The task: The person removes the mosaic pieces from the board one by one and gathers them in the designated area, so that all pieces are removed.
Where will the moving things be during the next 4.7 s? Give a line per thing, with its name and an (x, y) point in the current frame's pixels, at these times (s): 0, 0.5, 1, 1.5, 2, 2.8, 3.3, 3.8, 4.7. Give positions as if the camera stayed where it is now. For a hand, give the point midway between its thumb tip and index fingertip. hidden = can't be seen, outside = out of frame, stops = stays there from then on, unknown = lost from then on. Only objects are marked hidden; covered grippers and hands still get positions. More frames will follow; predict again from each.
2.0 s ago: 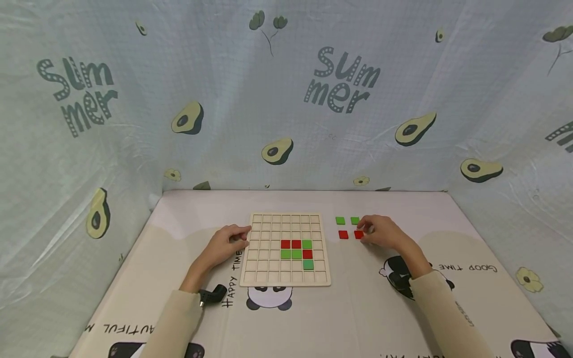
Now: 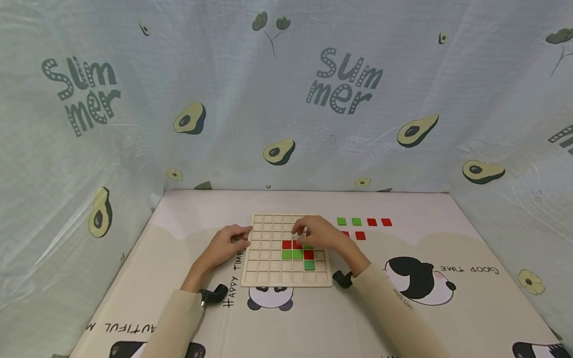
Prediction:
red square mosaic tile: (286, 245) (286, 245) (287, 244) (287, 245) (286, 245) (287, 244) (289, 242) (306, 237) (349, 233)
right hand: (291, 238) (284, 243) (282, 245) (282, 245) (282, 244) (282, 240) (284, 237) (302, 233) (345, 230)

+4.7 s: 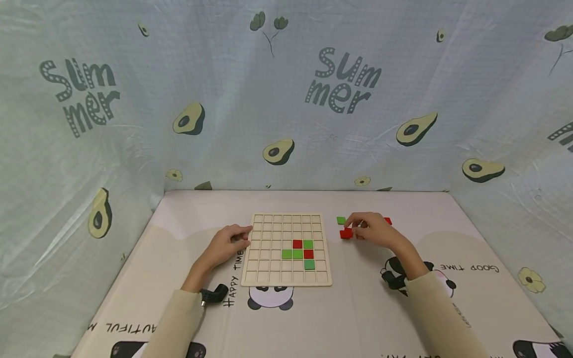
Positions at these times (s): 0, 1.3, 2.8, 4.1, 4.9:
red square mosaic tile: (348, 233) (378, 233) stops
right hand: (345, 230) (374, 230) (372, 236) stops

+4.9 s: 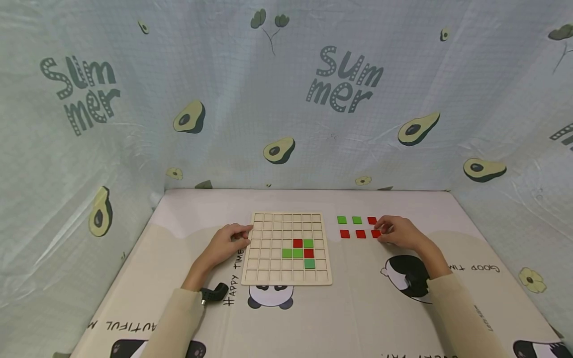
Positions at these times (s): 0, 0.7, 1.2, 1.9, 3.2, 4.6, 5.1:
right hand: (371, 234) (350, 225) (316, 226) (285, 243) (281, 254) (283, 249) (292, 243)

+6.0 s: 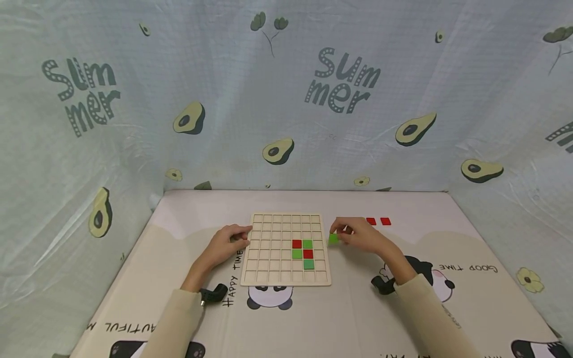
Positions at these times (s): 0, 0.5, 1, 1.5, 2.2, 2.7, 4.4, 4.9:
green square mosaic tile: (334, 239) (357, 231) (377, 229) (389, 231) stops
right hand: (331, 236) (355, 229) (374, 227) (386, 228) (387, 232) (388, 234) (387, 235) (372, 231)

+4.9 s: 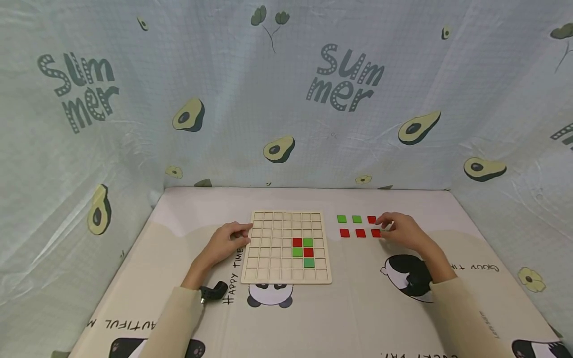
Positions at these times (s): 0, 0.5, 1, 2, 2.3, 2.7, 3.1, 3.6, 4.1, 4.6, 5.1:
red square mosaic tile: (297, 242) (297, 242) (297, 242) (297, 242) (297, 243) (297, 243) (297, 243) (298, 242) (298, 242) (313, 239) (338, 240)
right hand: (374, 230) (342, 228) (314, 231) (294, 243) (294, 244) (294, 243) (293, 241) (293, 240) (294, 240) (309, 238) (337, 238)

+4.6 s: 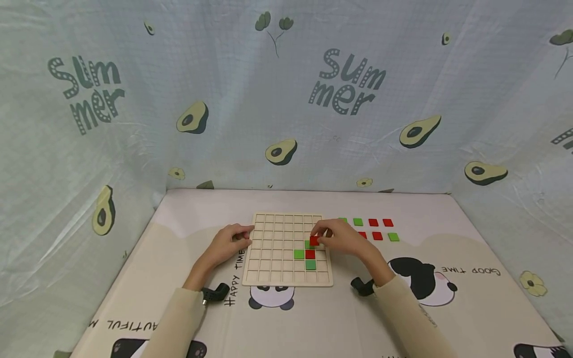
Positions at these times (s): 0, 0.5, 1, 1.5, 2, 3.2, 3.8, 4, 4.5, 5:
red square mosaic tile: (314, 241) (340, 242) (352, 248) stops
right hand: (311, 239) (338, 240) (349, 246) (347, 248) stops

